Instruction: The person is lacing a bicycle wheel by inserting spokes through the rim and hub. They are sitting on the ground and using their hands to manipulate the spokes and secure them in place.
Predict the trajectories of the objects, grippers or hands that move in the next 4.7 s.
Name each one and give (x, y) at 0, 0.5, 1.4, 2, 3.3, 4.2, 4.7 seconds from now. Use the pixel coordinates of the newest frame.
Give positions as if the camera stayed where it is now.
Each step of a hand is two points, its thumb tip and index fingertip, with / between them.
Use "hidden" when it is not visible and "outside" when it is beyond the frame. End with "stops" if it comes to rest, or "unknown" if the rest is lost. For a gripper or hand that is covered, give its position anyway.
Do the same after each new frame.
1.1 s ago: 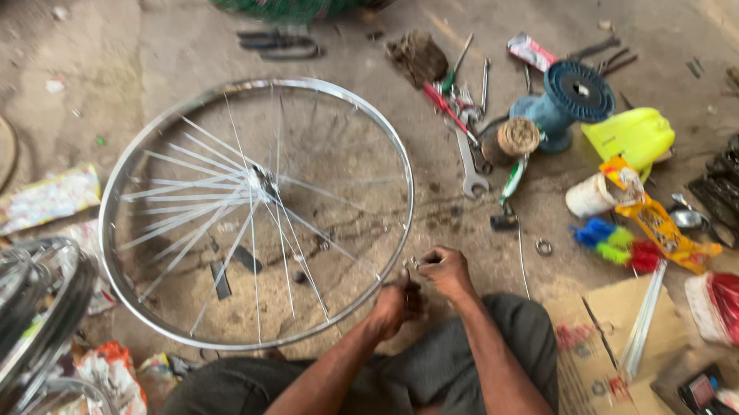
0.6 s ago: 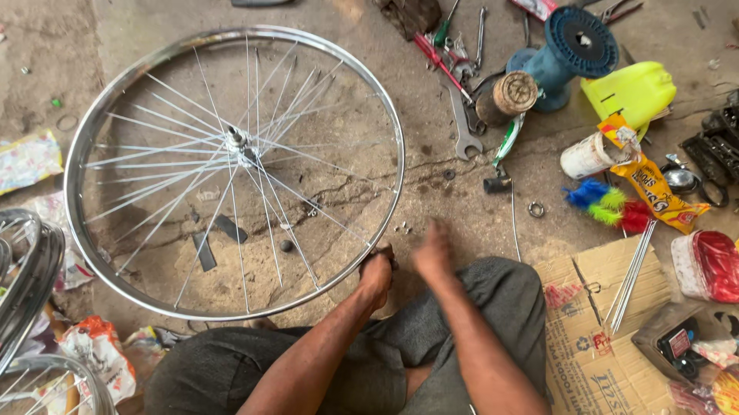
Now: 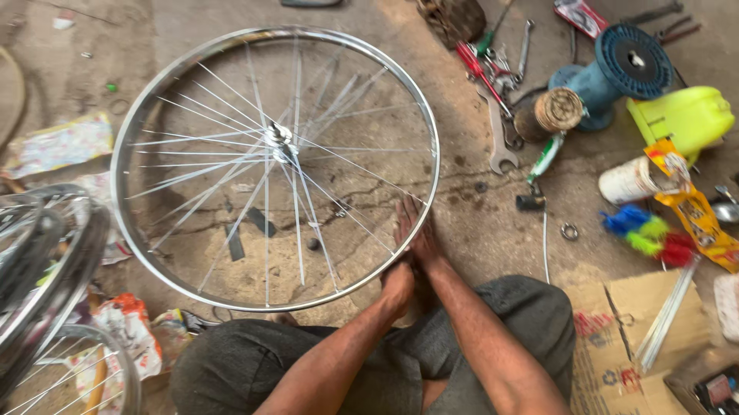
silver spoked bicycle wheel: (276, 166) (282, 169) (268, 163) (281, 164) (298, 181) (276, 172) (279, 172)
left hand: (407, 255)/(410, 254) (408, 256)/(414, 259) (413, 251)/(427, 270) (413, 262)/(419, 277) (326, 218)/(307, 221) (321, 222)/(307, 210) (319, 219)/(302, 201)
right hand: (400, 227)/(406, 202) (421, 252)/(411, 230) (441, 261)/(439, 248) (426, 257)/(425, 253) (435, 242)/(415, 254) (355, 293)/(356, 298) (363, 293)/(364, 295)

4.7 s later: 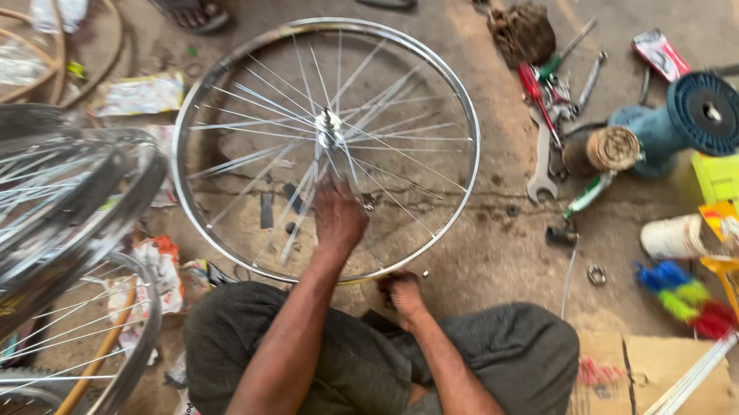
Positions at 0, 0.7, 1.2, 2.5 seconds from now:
left hand: (355, 200)/(343, 179) (344, 190)/(342, 180) (381, 226)/(379, 225) (417, 267)/(395, 263)
right hand: (381, 282)/(382, 284) (416, 272)/(424, 272) (429, 275)/(428, 273) (389, 210)/(381, 213)

